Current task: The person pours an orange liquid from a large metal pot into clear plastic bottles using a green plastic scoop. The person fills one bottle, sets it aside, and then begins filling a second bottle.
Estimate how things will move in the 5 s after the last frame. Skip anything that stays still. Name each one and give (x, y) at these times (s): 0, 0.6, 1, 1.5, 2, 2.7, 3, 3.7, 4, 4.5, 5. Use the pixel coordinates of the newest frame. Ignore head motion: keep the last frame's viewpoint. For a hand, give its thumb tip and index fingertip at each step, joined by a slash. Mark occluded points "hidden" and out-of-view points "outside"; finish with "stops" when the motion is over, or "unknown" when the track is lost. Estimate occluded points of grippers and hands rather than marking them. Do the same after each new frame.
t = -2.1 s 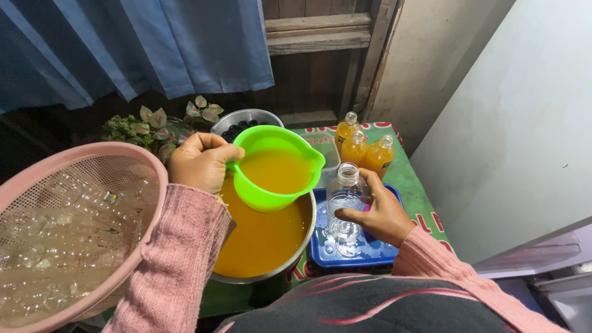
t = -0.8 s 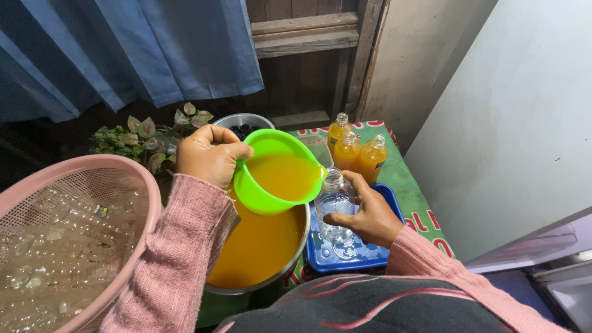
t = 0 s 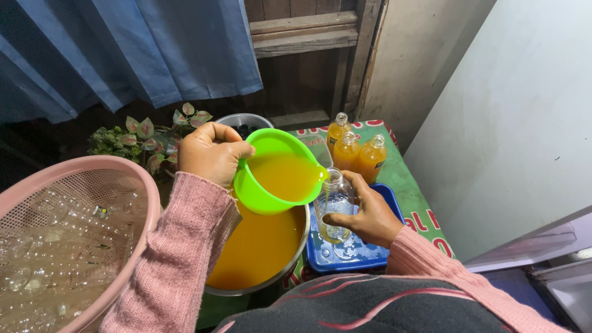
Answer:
green plastic scoop: (278, 171) (279, 170) (280, 170) (281, 170) (282, 169) (282, 168) (281, 166) (284, 154) stops
clear plastic bottle: (334, 207) (334, 207) (335, 208) (335, 207) (337, 207) (336, 207) (335, 205) (337, 197) stops
left hand: (250, 150)/(240, 143) (252, 150)/(242, 143) (253, 149)/(243, 142) (253, 148)/(245, 141) (254, 147)/(246, 142) (256, 145)/(247, 139) (255, 143)/(247, 136) (257, 130)/(250, 123) stops

